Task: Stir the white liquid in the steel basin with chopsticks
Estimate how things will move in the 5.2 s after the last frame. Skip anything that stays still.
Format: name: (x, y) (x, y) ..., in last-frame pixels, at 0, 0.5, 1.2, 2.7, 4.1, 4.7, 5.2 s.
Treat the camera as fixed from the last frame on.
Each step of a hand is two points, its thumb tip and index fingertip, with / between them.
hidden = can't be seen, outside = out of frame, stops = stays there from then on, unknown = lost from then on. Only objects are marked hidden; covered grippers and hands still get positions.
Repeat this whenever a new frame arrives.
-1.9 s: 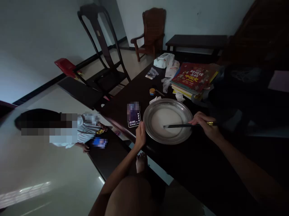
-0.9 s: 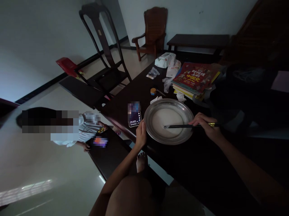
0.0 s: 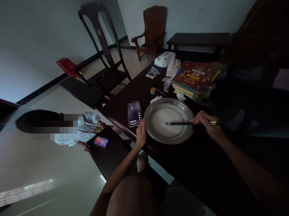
black chopsticks with gold ends: (194, 124) (189, 123) (190, 123) (189, 124) (191, 129) (198, 129) (197, 128)
left hand: (143, 122)/(147, 118) (143, 122)/(147, 118) (144, 122)/(147, 118) (144, 122)/(147, 118) (144, 124)/(149, 122) (145, 124)/(149, 123) (146, 124)/(149, 125)
right hand: (197, 117)/(193, 125) (193, 120)/(190, 125) (195, 118)/(191, 125) (194, 119)/(190, 125) (197, 124)/(192, 130) (204, 121)/(198, 128) (204, 123)/(198, 129)

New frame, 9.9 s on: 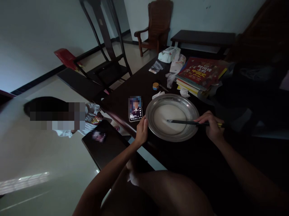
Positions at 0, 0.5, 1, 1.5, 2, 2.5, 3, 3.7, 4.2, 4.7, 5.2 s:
right hand: (207, 117)/(198, 125) (206, 117)/(197, 124) (204, 117)/(196, 124) (207, 117)/(197, 124) (207, 116)/(198, 123) (203, 117)/(196, 125) (208, 116)/(199, 125) (206, 116)/(198, 124) (210, 116)/(200, 124) (208, 115)/(199, 122) (212, 115)/(208, 115)

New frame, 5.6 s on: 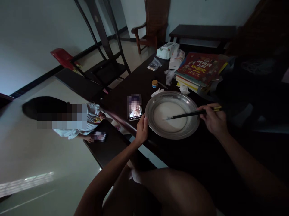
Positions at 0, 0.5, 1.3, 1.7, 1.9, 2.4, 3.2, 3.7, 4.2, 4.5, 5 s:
right hand: (208, 107)/(206, 108) (211, 107)/(205, 111) (207, 110)/(200, 116) (208, 110)/(200, 116) (208, 110)/(200, 116) (209, 109)/(201, 115) (207, 111)/(198, 116) (206, 111)/(198, 116) (208, 110)/(199, 116) stops

